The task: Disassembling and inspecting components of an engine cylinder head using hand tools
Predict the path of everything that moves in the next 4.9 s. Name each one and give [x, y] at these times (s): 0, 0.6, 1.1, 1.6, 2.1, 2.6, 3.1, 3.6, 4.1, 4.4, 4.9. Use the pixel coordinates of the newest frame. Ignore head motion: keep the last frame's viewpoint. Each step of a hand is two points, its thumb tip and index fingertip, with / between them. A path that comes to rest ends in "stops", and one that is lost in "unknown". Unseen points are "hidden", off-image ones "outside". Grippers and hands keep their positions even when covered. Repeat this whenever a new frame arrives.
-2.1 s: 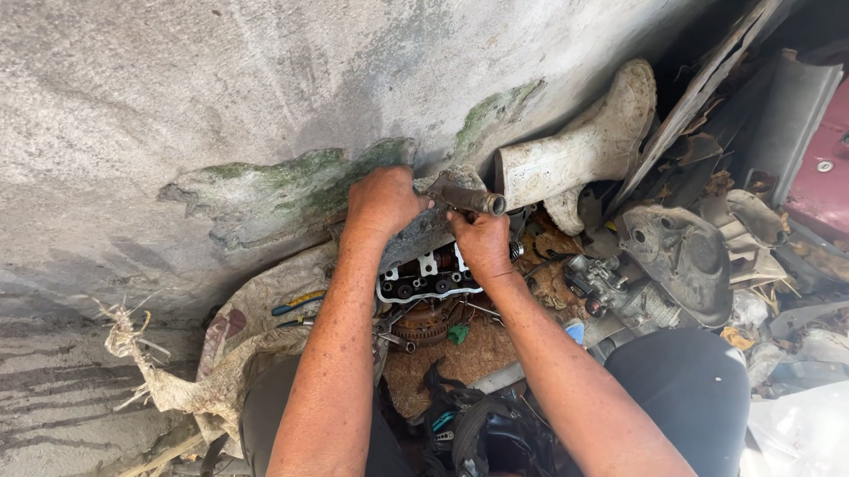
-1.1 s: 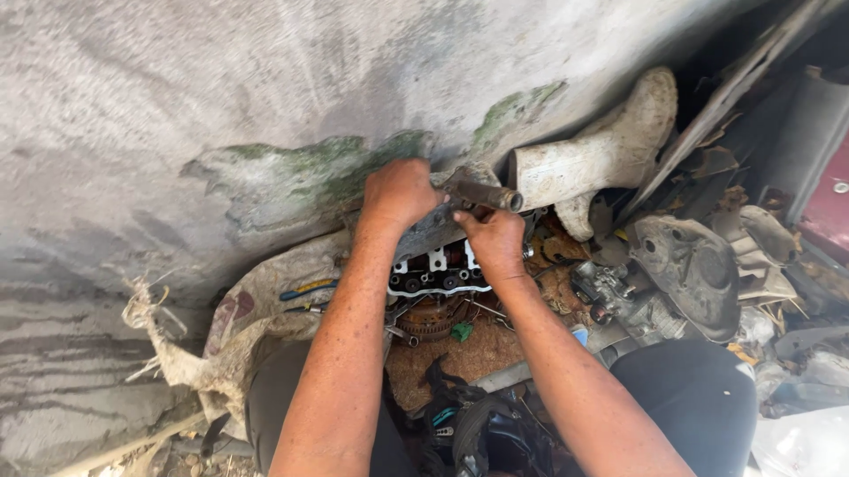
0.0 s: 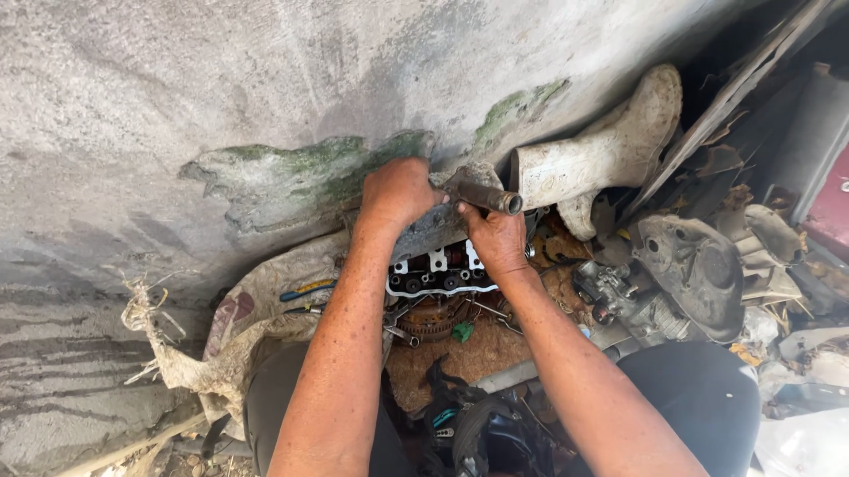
grey metal intake manifold with pipe: [446, 213] [443, 213] [440, 206] [442, 211] [437, 218] [430, 218] [423, 203] stops
left hand: [444, 195]/[427, 182] [442, 178]/[433, 174] [403, 165]/[421, 159] [458, 173]/[461, 115] [456, 166]/[449, 94] [448, 159]/[442, 118] [393, 194]/[396, 177] [383, 186]/[389, 175] [391, 202]/[392, 171] [391, 203]/[392, 172] [394, 211]/[391, 177]
right hand: [464, 200]/[469, 191] [522, 184]/[510, 183] [482, 191]/[479, 171] [458, 172]/[447, 148] [448, 172]/[447, 157] [445, 157]/[447, 139] [449, 166]/[437, 160] [447, 170]/[439, 170] [447, 168]/[434, 164] [446, 169]/[436, 168] [443, 170]/[444, 166]

